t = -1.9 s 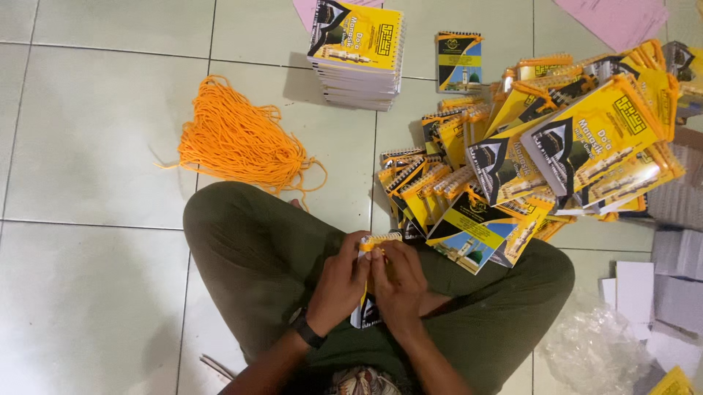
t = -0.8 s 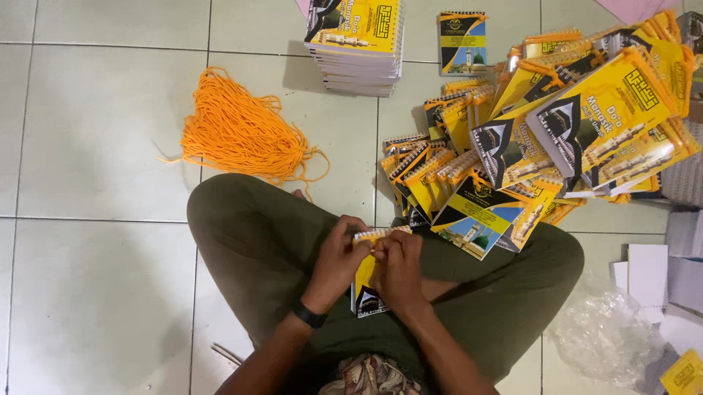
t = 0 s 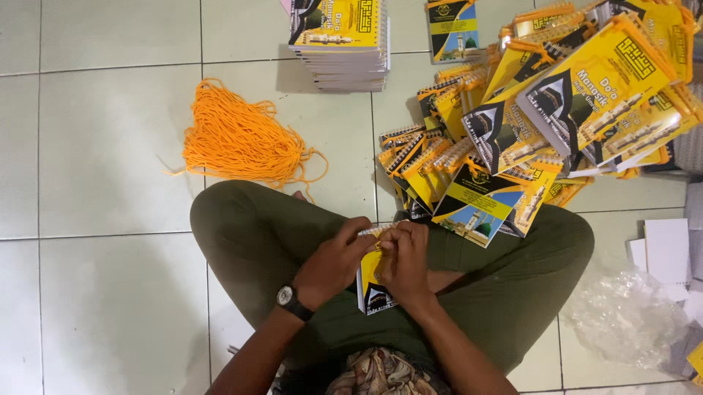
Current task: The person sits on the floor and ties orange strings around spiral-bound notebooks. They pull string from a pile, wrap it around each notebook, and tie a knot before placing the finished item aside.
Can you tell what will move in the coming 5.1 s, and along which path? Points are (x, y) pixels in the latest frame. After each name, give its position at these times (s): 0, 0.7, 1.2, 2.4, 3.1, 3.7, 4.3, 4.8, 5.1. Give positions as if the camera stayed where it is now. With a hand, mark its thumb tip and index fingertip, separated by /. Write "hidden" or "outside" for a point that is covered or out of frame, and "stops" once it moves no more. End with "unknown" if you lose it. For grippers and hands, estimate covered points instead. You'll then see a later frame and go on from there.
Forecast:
yellow spiral notebook with orange string: (380, 270) (377, 268) (373, 234) (433, 46) stops
yellow spiral notebook: (337, 19) (337, 19) (337, 19) (337, 19) (331, 2) (343, 28) (331, 60) (388, 246) (394, 249)
orange string: hidden hidden hidden (309, 143) (440, 249) (450, 236) (507, 211) (462, 215) (457, 219)
left hand: (368, 252)/(381, 239) (361, 241)/(361, 221) (342, 202)/(344, 173) (257, 130)/(269, 109) (327, 21)/(282, 27) (352, 54)/(332, 3) (319, 77)/(309, 43) (377, 241)/(382, 222) (380, 243)/(389, 224)
right hand: (388, 238)/(385, 242) (366, 254)/(363, 256) (414, 241)/(409, 228) (350, 190)/(341, 197) (527, 268)/(521, 265) (518, 244)/(522, 234) (514, 210)/(514, 208) (473, 210)/(468, 209) (461, 215)/(457, 215)

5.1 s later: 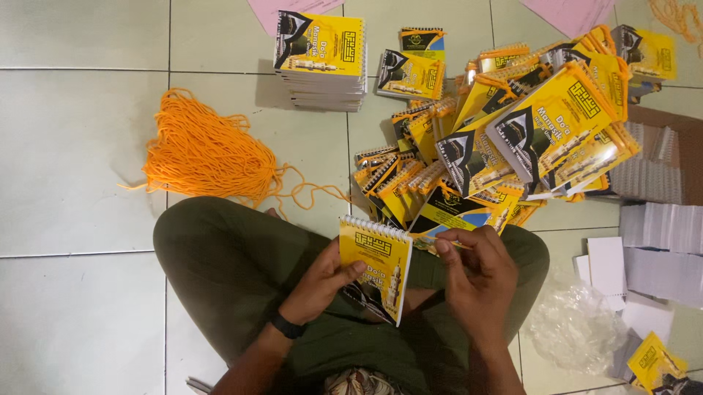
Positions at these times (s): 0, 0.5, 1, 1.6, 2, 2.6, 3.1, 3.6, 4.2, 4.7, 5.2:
yellow spiral notebook: (373, 269) (382, 273) (383, 277) (380, 279) (383, 299) (377, 299) (382, 278) (384, 268) stops
orange string: (439, 241) (423, 240) (404, 241) (384, 247) (389, 255) (299, 231) (380, 234) (402, 247) (395, 250) (402, 260) (405, 260)
left hand: (362, 264)/(370, 244) (372, 271)/(375, 243) (378, 272)/(382, 244) (365, 246)/(376, 225) (368, 251)/(377, 246) (158, 167)/(147, 164) (238, 173)/(204, 126) (394, 248)/(392, 232) (389, 240)/(376, 236) (362, 213)/(347, 206) (364, 208)/(349, 200)
right hand: (443, 238)/(440, 238) (419, 267)/(426, 222) (388, 285)/(417, 219) (401, 280)/(401, 231) (411, 269)/(404, 236) (410, 286)/(398, 255) (566, 253)/(551, 235) (417, 254)/(413, 218) (411, 288)/(416, 264) (439, 296)/(434, 290) (445, 304)/(450, 310)

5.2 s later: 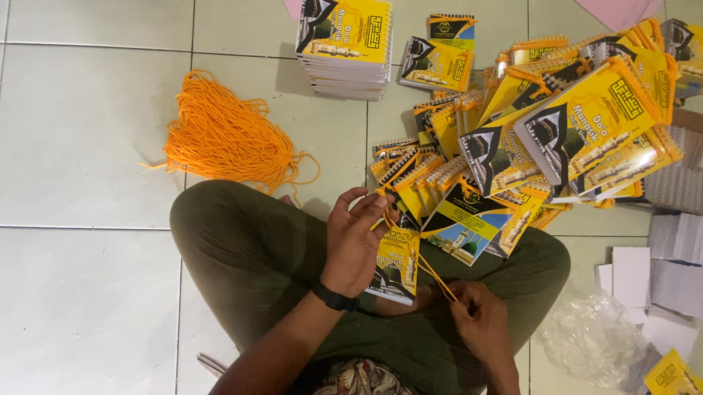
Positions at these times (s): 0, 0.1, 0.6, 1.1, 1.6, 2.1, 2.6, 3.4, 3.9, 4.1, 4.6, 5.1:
orange string: (420, 259) (420, 260) (429, 253) (432, 279) (426, 273) (405, 260) (412, 257) (419, 244) (416, 248) (414, 248) (411, 263) (430, 294)
left hand: (380, 204)/(365, 195) (381, 203)/(364, 193) (413, 240)/(395, 215) (428, 268)/(420, 235) (423, 257)/(428, 267) (398, 262)/(390, 268) (412, 257)/(418, 238) (404, 253)/(418, 243) (406, 249)/(410, 241) (409, 252)/(409, 242) (406, 255)/(401, 252) (404, 333)/(384, 332)
right hand: (458, 306)/(463, 313) (458, 307)/(467, 315) (455, 275)/(454, 252) (434, 265)/(432, 267) (435, 279)/(434, 284) (419, 256)/(413, 258) (419, 248)/(414, 246) (422, 250)/(414, 250) (420, 255)/(418, 258) (420, 253)/(415, 255) (415, 261)/(409, 266) (416, 328)/(429, 343)

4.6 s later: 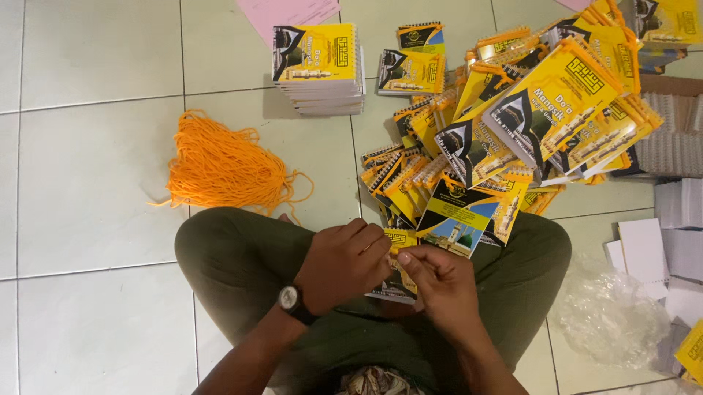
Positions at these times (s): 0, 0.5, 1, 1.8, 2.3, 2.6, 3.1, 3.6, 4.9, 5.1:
yellow spiral notebook: (394, 267) (394, 267) (384, 261) (325, 293) (342, 293) (333, 271) (356, 321) (367, 276) (377, 252) (380, 248)
orange string: (397, 258) (417, 283) (505, 265) (414, 262) (363, 248) (365, 235) (352, 253) (358, 244) (359, 244) (365, 239)
left hand: (388, 250)/(384, 248) (396, 324)/(377, 326) (383, 231)/(372, 236) (311, 252)/(321, 247) (350, 254)/(356, 260) (324, 233)/(337, 235) (375, 284)/(372, 287) (360, 255)/(367, 231) (367, 256)/(375, 222) (369, 254)/(377, 221)
right hand: (402, 256)/(398, 262) (408, 319)/(424, 333) (667, 322)/(652, 328) (442, 236)/(435, 236) (380, 252)/(371, 243) (418, 224)/(398, 212) (355, 257)/(350, 257) (379, 251)/(376, 249) (389, 242)/(385, 232) (396, 235)/(394, 233)

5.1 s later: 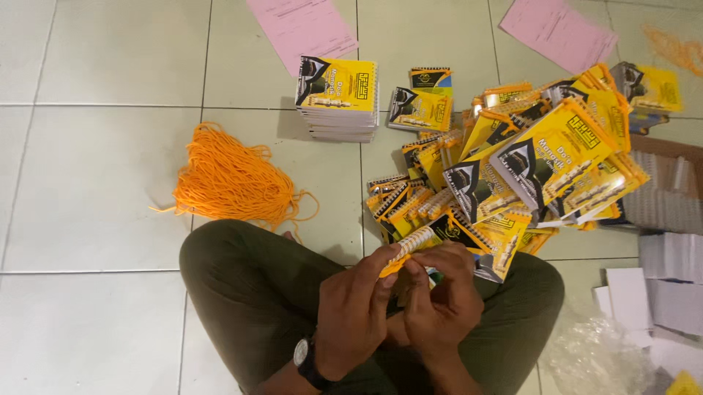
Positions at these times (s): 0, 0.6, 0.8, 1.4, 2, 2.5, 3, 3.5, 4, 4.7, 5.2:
yellow spiral notebook: (404, 274) (399, 270) (397, 263) (402, 270) (461, 216) (558, 126) stops
yellow spiral notebook with black and blue back: (336, 83) (336, 83) (336, 83) (336, 83) (336, 83) (336, 83) (336, 83) (336, 83) (337, 87) (333, 85) (413, 311)
orange string: (395, 263) (390, 253) (387, 249) (394, 247) (483, 160) (600, 91) stops
orange string: hidden hidden hidden hidden hidden (304, 206) (393, 231) (440, 243) (465, 291) (482, 285) (471, 274)
left hand: (392, 279)/(399, 248) (387, 269)/(389, 238) (384, 264)/(386, 233) (389, 255)/(398, 227) (341, 203)/(351, 179) (293, 219)/(289, 222) (387, 199)/(385, 210) (351, 158)/(334, 167) (338, 106)/(358, 84) (308, 84)/(312, 85) (395, 285)/(406, 275)
right hand: (417, 262)/(415, 261) (413, 260)/(406, 250) (407, 257)/(403, 248) (412, 256)/(405, 250) (503, 225)/(494, 232) (523, 208)/(562, 200) (397, 253)/(381, 255) (531, 328)/(520, 291) (522, 313)/(517, 295) (542, 260)/(540, 262) (496, 259)/(495, 259)

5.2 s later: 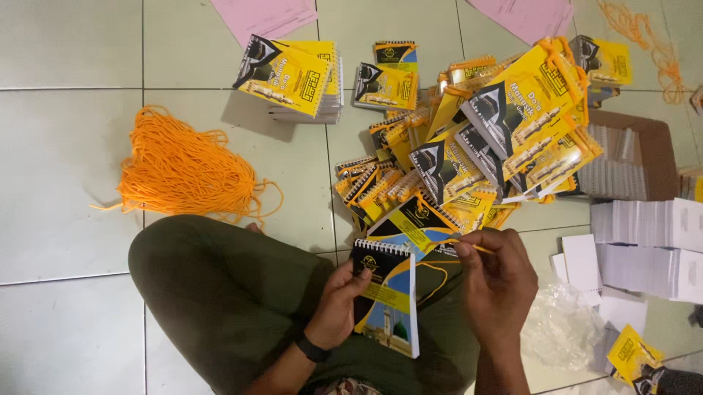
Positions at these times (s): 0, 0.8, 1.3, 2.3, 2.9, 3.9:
yellow spiral notebook with black and blue back: (386, 296) (391, 310) (383, 298) (374, 290) stops
orange string: (442, 258) (442, 263) (430, 272) (430, 271) (427, 271) (425, 272)
left hand: (367, 270)/(377, 259) (369, 281)/(363, 267) (362, 278)/(352, 271) (356, 272)/(360, 241) (351, 274)/(340, 234) (355, 270)/(355, 236)
right hand: (465, 241)/(465, 241) (458, 254)/(458, 253) (443, 270)/(442, 268) (443, 291)/(439, 296) (446, 290)/(435, 284) (447, 277)/(437, 271)

